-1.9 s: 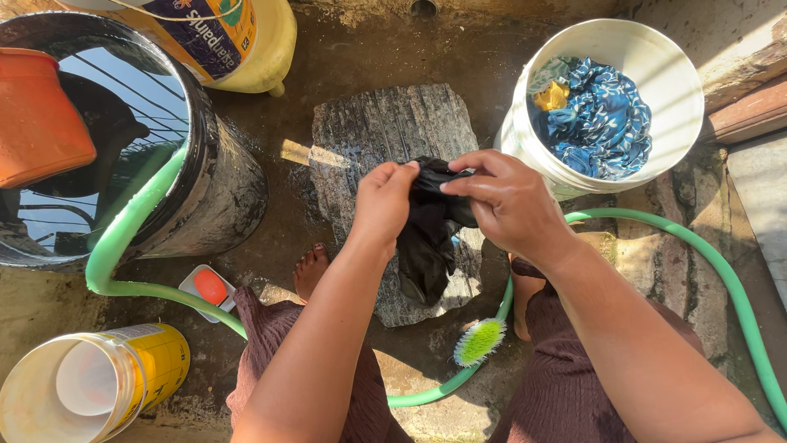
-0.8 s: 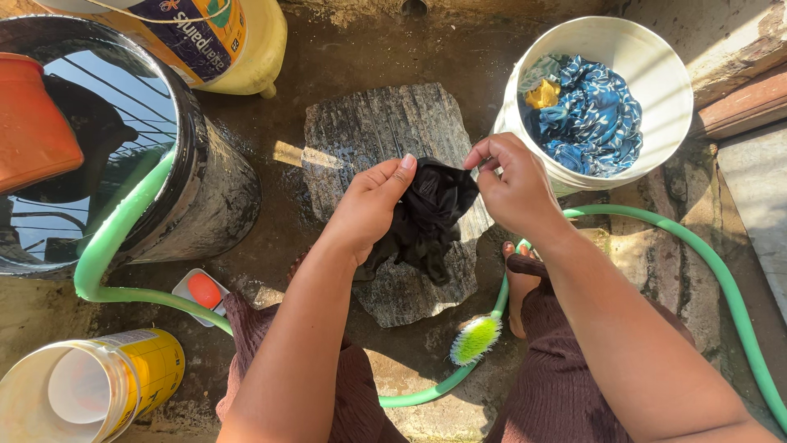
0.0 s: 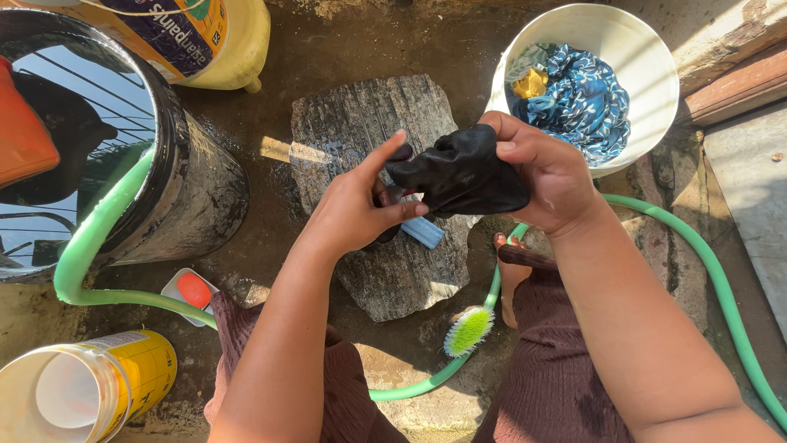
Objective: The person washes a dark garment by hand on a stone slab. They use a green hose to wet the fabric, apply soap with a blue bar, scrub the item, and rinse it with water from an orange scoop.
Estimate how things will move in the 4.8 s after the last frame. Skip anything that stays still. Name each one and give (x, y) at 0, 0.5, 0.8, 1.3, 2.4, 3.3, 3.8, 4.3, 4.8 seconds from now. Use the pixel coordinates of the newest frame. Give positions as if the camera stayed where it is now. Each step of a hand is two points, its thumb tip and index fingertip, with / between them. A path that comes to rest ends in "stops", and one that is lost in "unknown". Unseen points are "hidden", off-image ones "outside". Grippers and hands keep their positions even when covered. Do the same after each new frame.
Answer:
black garment with red trim: (457, 175) (417, 146) (361, 140) (379, 168) stops
orange plastic scoop mug: (20, 129) (20, 129) (20, 129) (20, 129) outside (402, 288) (405, 279) (386, 257) (312, 212)
blue soap bar: (423, 231) (423, 231) (423, 231) (423, 231) (423, 231) (423, 231) (388, 203) (365, 184) (400, 200)
left hand: (412, 214)/(391, 155) (364, 143)/(360, 133) (384, 196)/(390, 177) (277, 171)/(245, 145) (53, 199)/outside (418, 345)/(379, 307) (417, 325)/(401, 305) (389, 293)/(383, 286) (339, 238)/(317, 244)
right hand: (503, 140)/(483, 136) (483, 149)/(500, 121) (466, 177)/(480, 152) (439, 195)/(440, 173) (417, 219)/(406, 185) (409, 181)/(404, 176) (437, 236)/(430, 207) (371, 211)/(354, 198) (395, 227)/(389, 210)

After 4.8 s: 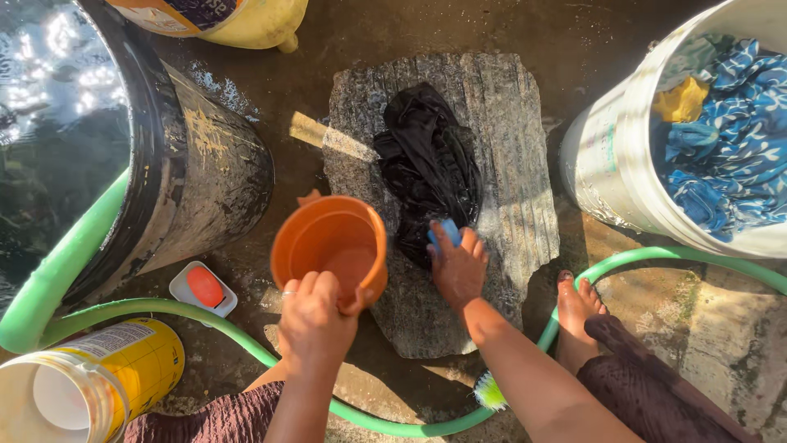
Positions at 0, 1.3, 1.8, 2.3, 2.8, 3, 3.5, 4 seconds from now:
black garment with red trim: (429, 170) (417, 211) (426, 217) (426, 228) (440, 267) (444, 247) (447, 237) (439, 275)
orange plastic scoop mug: (331, 252) (298, 255) stops
blue soap bar: (444, 235) (423, 195) (522, 216) stops
left hand: (361, 290)/(332, 300) (461, 285)/(392, 265) (461, 293)/(388, 264) (462, 296)/(390, 263) (448, 295)/(385, 259) (456, 298)/(390, 261) (457, 298)/(391, 259) (446, 295)/(391, 257)
right hand: (431, 254)/(427, 231) (425, 223)/(409, 205) (422, 188)/(430, 159) (396, 229)/(406, 213) (421, 268)/(428, 247) (441, 213)/(450, 196) (428, 224)/(435, 210) (428, 280)/(436, 262)

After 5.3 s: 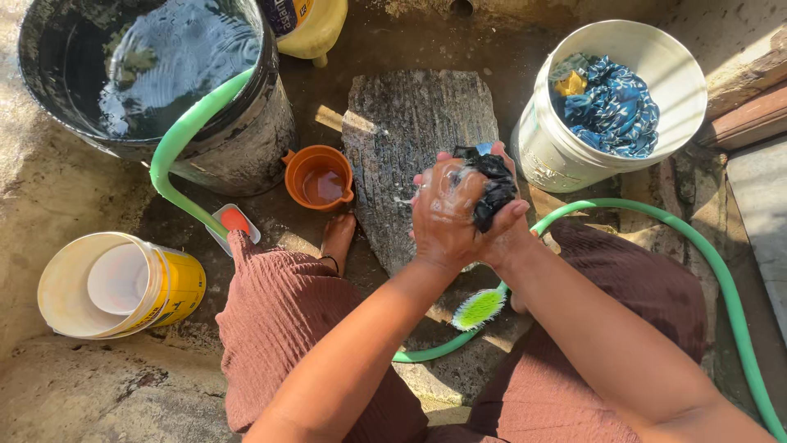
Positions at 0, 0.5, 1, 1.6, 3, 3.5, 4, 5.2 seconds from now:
black garment with red trim: (488, 188) (476, 155) (467, 115) (449, 102) (452, 99) (440, 104) (452, 105) (468, 99)
left hand: (521, 208)/(480, 182) (488, 147)/(469, 140) (480, 101)/(460, 111) (426, 51)/(447, 70) (422, 45)/(411, 61) (459, 71)/(448, 80) (455, 70)/(401, 69) (422, 76)/(435, 95)
right hand: (504, 154)/(449, 164) (503, 134)/(457, 137) (483, 98)/(451, 107) (465, 88)/(465, 87) (500, 82)/(491, 83) (447, 149)/(449, 90) (470, 103)/(471, 84) (480, 78)/(494, 68)

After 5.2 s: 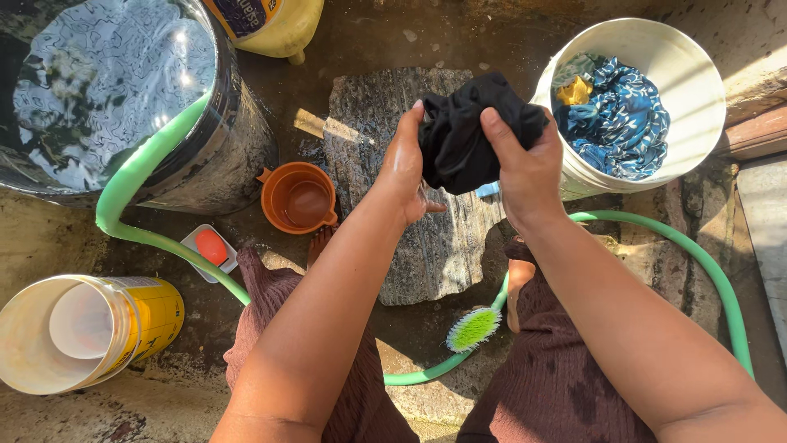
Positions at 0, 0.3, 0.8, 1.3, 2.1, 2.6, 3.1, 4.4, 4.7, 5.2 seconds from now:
black garment with red trim: (470, 133) (442, 146) (498, 171) (489, 194) (456, 248) (415, 164) (424, 147) stops
orange plastic scoop mug: (298, 197) (298, 197) (298, 197) (298, 197) (298, 197) (298, 197) (294, 194) (456, 205) (306, 140) (59, 68)
left hand: (417, 107)/(431, 122) (403, 90)/(454, 109) (536, 209)/(489, 166) (523, 233)/(533, 217) (505, 306)/(510, 298) (376, 234)/(346, 203) (328, 240)/(326, 226) (420, 128)/(468, 150) (261, 106)/(266, 66) (14, 103)/(30, 76)
right hand: (485, 117)/(500, 102) (448, 171)/(476, 168) (494, 120)/(477, 127) (434, 181)/(414, 182) (422, 233)/(414, 233) (480, 148)/(474, 126) (492, 148)/(486, 139) (415, 181)/(401, 162) (409, 194)/(398, 186) (390, 212)/(386, 210)

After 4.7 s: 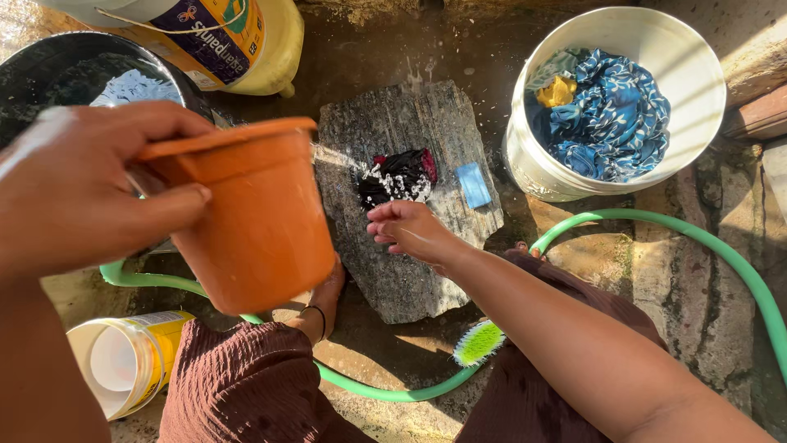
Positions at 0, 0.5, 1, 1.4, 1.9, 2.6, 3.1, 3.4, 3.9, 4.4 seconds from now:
black garment with red trim: (398, 180) (398, 180) (398, 180) (398, 180) (398, 180) (401, 180) (396, 214) (432, 195) (390, 232) (387, 219)
orange plastic scoop mug: (246, 212) (66, 142) (106, 147) (107, 96) (346, 311) (366, 237) (366, 264) (367, 260) (381, 268) (374, 274)
left hand: (196, 189)/(204, 147) (29, 181)/(41, 154) (101, 168)/(80, 154) (97, 163)/(71, 148) (335, 316)/(336, 297) (375, 272)/(374, 270) (371, 308)/(371, 300) (371, 306)/(374, 299) (385, 308)/(392, 307) (387, 316)/(394, 312)
right hand: (384, 228)/(376, 218) (369, 245)/(368, 241) (371, 246)/(371, 241) (373, 240)/(372, 233) (386, 191)/(382, 186) (399, 218)/(396, 207) (428, 227)/(425, 214) (426, 240)/(437, 213) (411, 226)/(407, 206) (393, 256)/(380, 234)

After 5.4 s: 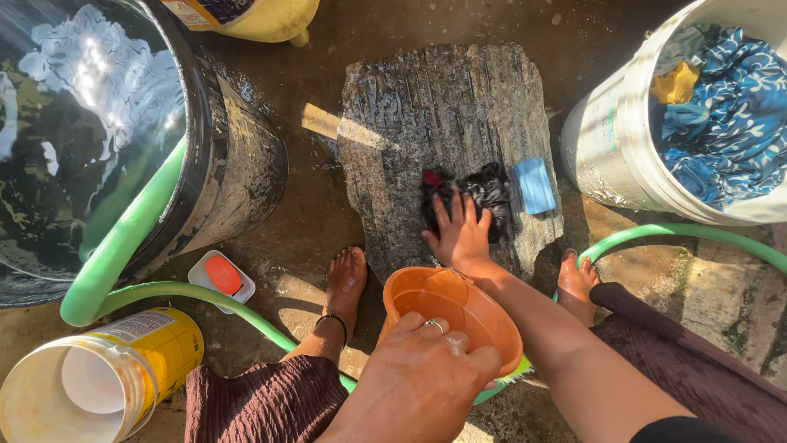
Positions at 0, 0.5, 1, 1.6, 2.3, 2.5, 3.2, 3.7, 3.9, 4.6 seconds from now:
black garment with red trim: (467, 201) (441, 235) (509, 225) (631, 254) (623, 353) (628, 372) (520, 407) (535, 331) (559, 321) (43, 125)
orange plastic scoop mug: (449, 325) (460, 364) (436, 292) (436, 274) (445, 312) stops
left hand: (465, 383)/(470, 372) (507, 374)/(495, 352) (457, 327)/(456, 313) (478, 299)/(468, 298) outside/(711, 420) outside/(668, 438) outside (585, 422)/(593, 413) (587, 395)/(609, 394) (77, 326)/(57, 293)
right hand: (433, 230)/(432, 194) (437, 257)/(430, 240) (507, 190)/(496, 202) (660, 233)/(660, 214) (589, 234)/(551, 215) (569, 261)/(513, 247) (495, 413)/(486, 409) (500, 322)/(499, 318) (508, 250)/(497, 250) (160, 149)/(102, 115)

